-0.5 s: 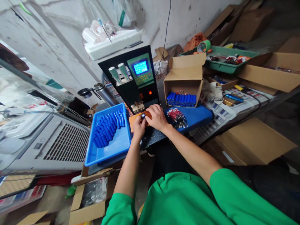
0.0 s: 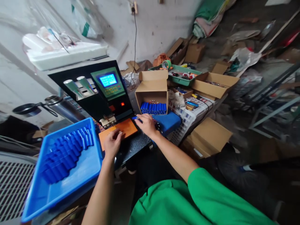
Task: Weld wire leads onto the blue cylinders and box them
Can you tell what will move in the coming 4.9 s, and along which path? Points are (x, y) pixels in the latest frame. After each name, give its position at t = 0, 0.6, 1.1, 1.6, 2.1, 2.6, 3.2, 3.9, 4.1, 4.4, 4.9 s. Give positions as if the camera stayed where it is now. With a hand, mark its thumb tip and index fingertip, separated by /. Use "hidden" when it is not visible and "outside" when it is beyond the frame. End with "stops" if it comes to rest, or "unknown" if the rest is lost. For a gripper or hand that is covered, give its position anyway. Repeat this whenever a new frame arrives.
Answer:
blue cylinder with wire leads: (136, 119) (152, 108) hidden hidden hidden hidden hidden hidden hidden hidden hidden
thin wire lead: hidden hidden hidden hidden (150, 115) (154, 105) (133, 134) (119, 144) (118, 147) (120, 136) (121, 135)
left hand: (121, 132)/(120, 130) (121, 133)/(120, 132) (121, 132)/(121, 131) (121, 132)/(121, 131) (121, 133)/(121, 131) (121, 132)/(121, 131) (132, 137)/(132, 135) (118, 144)/(120, 148) (119, 148)/(120, 151) (95, 148)/(96, 144) (94, 147)/(93, 142)
right hand: (136, 119)/(135, 116) (148, 109)/(148, 107) (155, 111)/(153, 111) (152, 116)/(152, 117) (151, 115)/(150, 116) (153, 102)/(154, 104) (131, 123)/(134, 124) (117, 144)/(121, 144) (118, 147)/(121, 147) (121, 135)/(123, 136) (121, 134)/(123, 135)

